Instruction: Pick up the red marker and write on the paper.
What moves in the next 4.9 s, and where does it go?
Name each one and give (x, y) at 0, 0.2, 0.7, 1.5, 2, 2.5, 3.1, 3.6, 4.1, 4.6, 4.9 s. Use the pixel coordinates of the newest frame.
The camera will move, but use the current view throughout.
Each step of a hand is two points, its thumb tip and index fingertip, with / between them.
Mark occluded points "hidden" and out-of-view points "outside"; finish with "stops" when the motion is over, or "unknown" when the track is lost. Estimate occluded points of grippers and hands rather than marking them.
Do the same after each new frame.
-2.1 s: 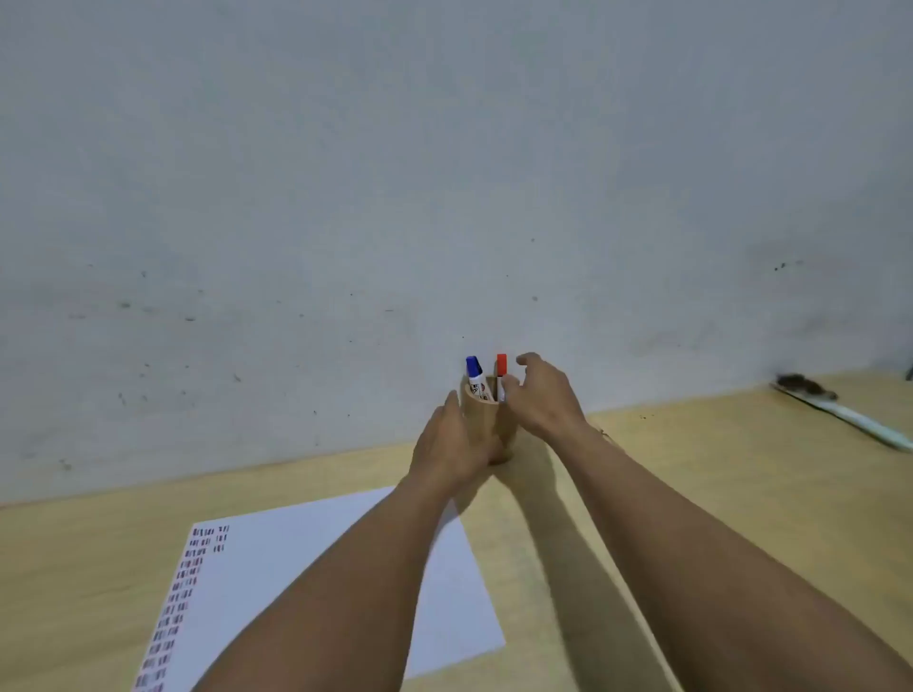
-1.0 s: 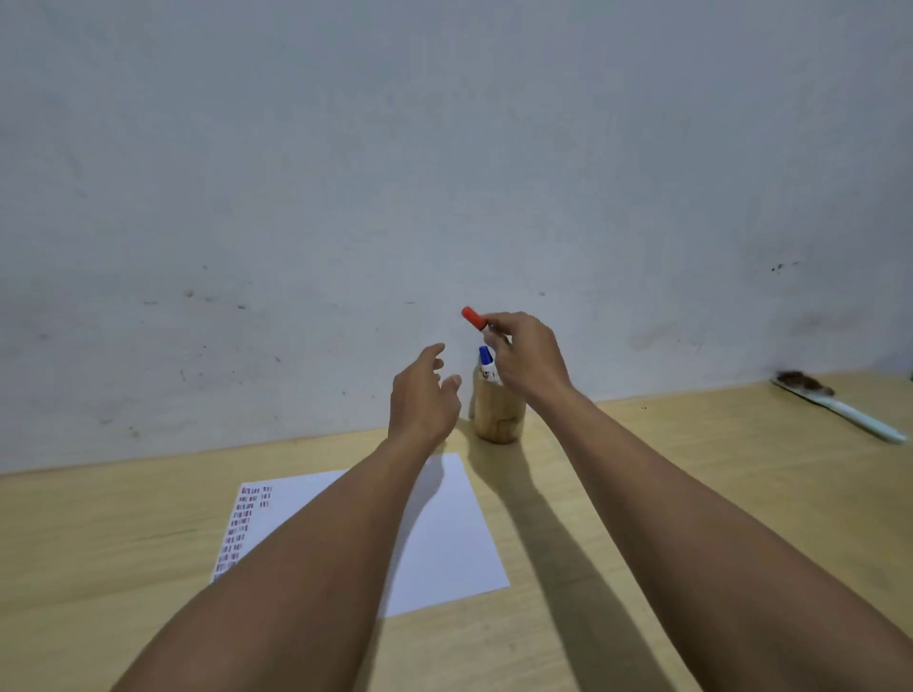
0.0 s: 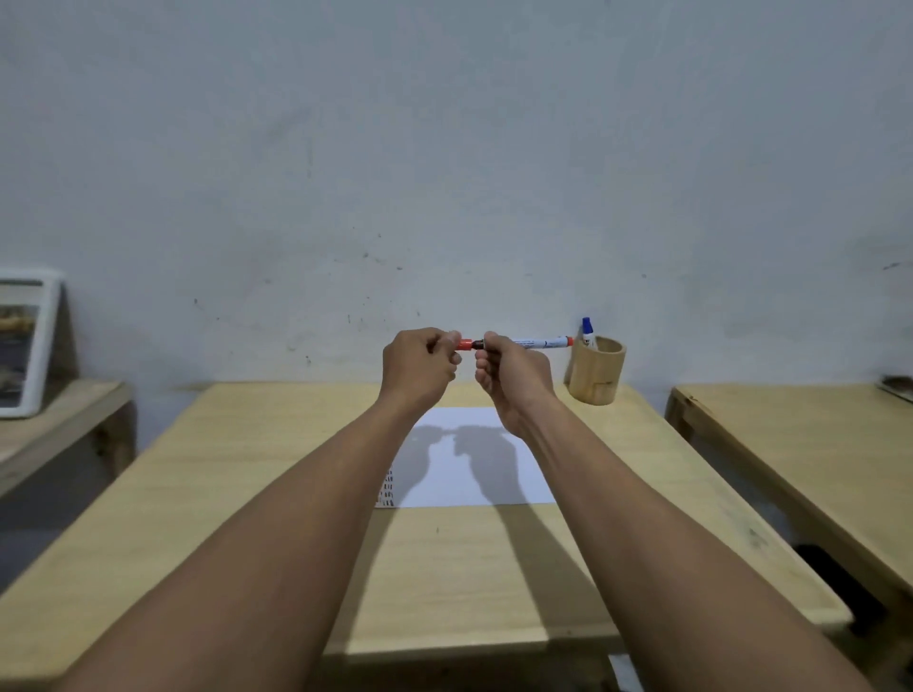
red marker: (519, 344) (505, 348) (455, 379) (436, 397) (434, 398) (450, 377) (491, 363) (524, 368) (555, 356) (635, 316) (629, 313)
red marker cap: (464, 344) (421, 363) (368, 415) (368, 420) (368, 420) (368, 413) (431, 371) (480, 360) (531, 330) (642, 287) (644, 288)
left hand: (449, 337)/(462, 349) (411, 354)/(422, 358) (356, 427)/(355, 419) (353, 436)/(342, 416) (353, 437)/(342, 417) (362, 413)/(369, 406) (422, 368)/(428, 364) (467, 354)/(472, 350) (521, 315)/(522, 306) (593, 368)/(563, 335) (607, 373)/(576, 348)
right hand: (486, 343)/(481, 348) (472, 355)/(465, 363) (429, 398)/(425, 404) (414, 411)/(422, 426) (412, 413)/(418, 429) (430, 385)/(427, 395) (468, 362)/(466, 369) (496, 358)/(496, 367) (549, 361)/(544, 361) (630, 316)/(626, 321) (628, 310)/(631, 304)

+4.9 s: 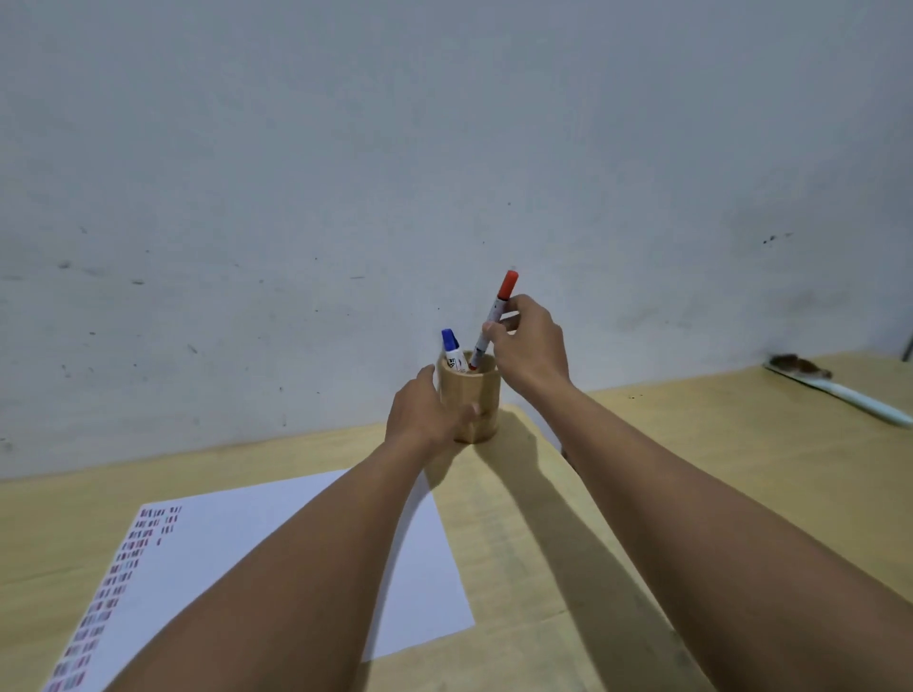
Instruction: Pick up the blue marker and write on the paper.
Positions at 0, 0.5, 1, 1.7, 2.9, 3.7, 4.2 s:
red marker: (492, 320) (479, 353) hidden hidden (476, 356) stops
blue marker: (455, 358) (455, 358) (457, 348) (404, 346) (228, 418) (222, 470) (217, 480)
red marker cap: (508, 284) (478, 337) hidden hidden (475, 337) stops
blue marker cap: (449, 340) (449, 340) (454, 333) (379, 338) hidden (77, 549) (77, 549)
left hand: (476, 403)/(439, 371) (468, 410)/(458, 382) (448, 413)/(455, 384) (347, 344)/(355, 313) (59, 469)/(59, 451) (24, 581)/(32, 561) (27, 582)/(41, 549)
right hand: (493, 315)/(498, 307) (480, 349)/(488, 340) (460, 348)/(464, 360) (404, 344)/(393, 343) (161, 449)/(145, 460) (167, 507)/(184, 516) (172, 511)/(188, 536)

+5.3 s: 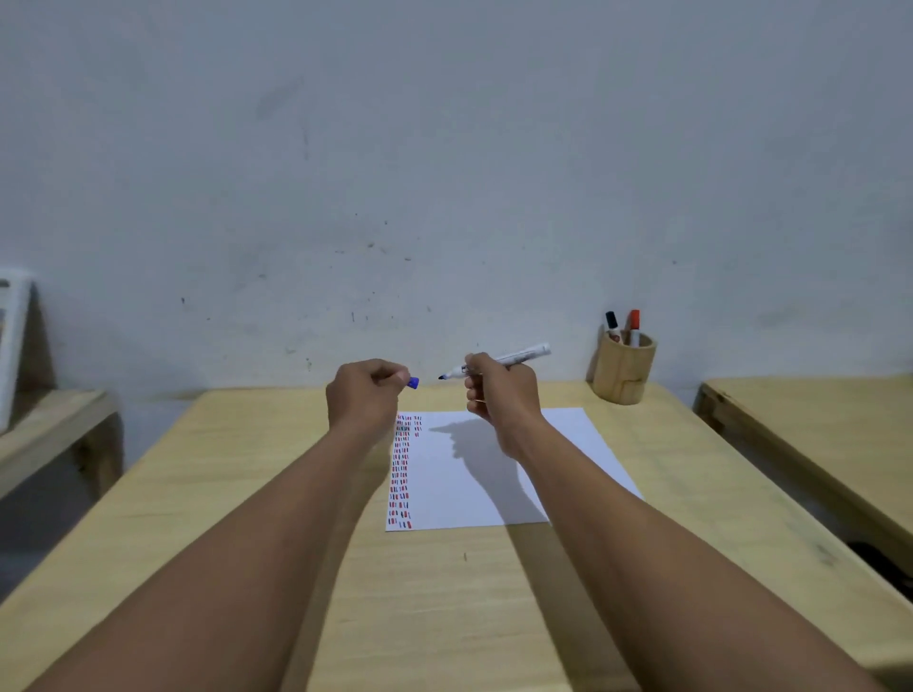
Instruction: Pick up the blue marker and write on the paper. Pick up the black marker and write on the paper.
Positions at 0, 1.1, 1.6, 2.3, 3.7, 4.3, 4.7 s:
blue marker: (498, 361) (595, 336) (594, 320) (666, 298) hidden (648, 337) (648, 337)
black marker: (615, 334) (615, 334) (615, 334) (615, 334) (625, 307) (575, 308) (558, 316)
blue marker cap: (412, 382) (545, 329) (580, 299) (695, 257) hidden (654, 325) (654, 325)
black marker cap: (612, 320) (612, 320) (612, 320) (612, 320) (622, 292) (555, 302) (513, 315)
left hand: (400, 372)/(409, 373) (537, 313)/(546, 319) (579, 274)/(587, 288) (639, 362)/(596, 331) (606, 380)/(600, 356) (564, 307)/(560, 289) (508, 309)/(518, 308)
right hand: (469, 366)/(467, 376) (571, 320)/(607, 330) (598, 328)/(587, 331) (675, 281)/(677, 279) (633, 304)/(632, 307) (576, 308)/(570, 307) (541, 308)/(534, 341)

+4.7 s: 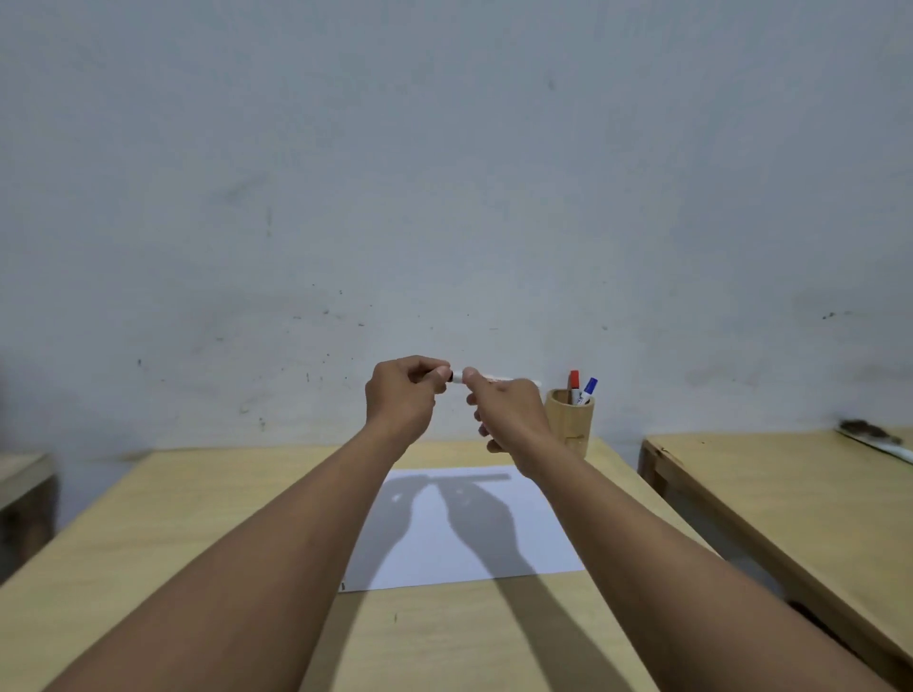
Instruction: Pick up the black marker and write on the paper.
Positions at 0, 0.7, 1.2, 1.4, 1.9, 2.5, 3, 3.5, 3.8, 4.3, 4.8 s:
black marker: (488, 378) (451, 398) (421, 434) (411, 440) (399, 460) (404, 458) (422, 434) (449, 413) (474, 406) (468, 413) (556, 387)
black marker cap: (448, 377) (384, 396) (345, 461) (331, 483) (328, 489) (328, 489) (323, 480) (382, 426) (419, 414) (455, 405) (544, 361)
left hand: (443, 371)/(451, 371) (380, 382)/(386, 400) (320, 485)/(324, 488) (331, 487)/(324, 466) (305, 500)/(304, 501) (301, 501)/(304, 511) (318, 481)/(326, 483) (377, 416)/(380, 421) (411, 403)/(416, 409) (448, 393)/(454, 397) (499, 352)/(510, 375)
right hand: (471, 371)/(466, 401) (424, 393)/(419, 398) (395, 449)/(390, 453) (386, 455)/(386, 461) (380, 473)/(387, 494) (383, 471)/(387, 491) (400, 437)/(395, 453) (425, 409)/(423, 420) (444, 400)/(442, 412) (467, 405)/(474, 418) (551, 391)/(545, 403)

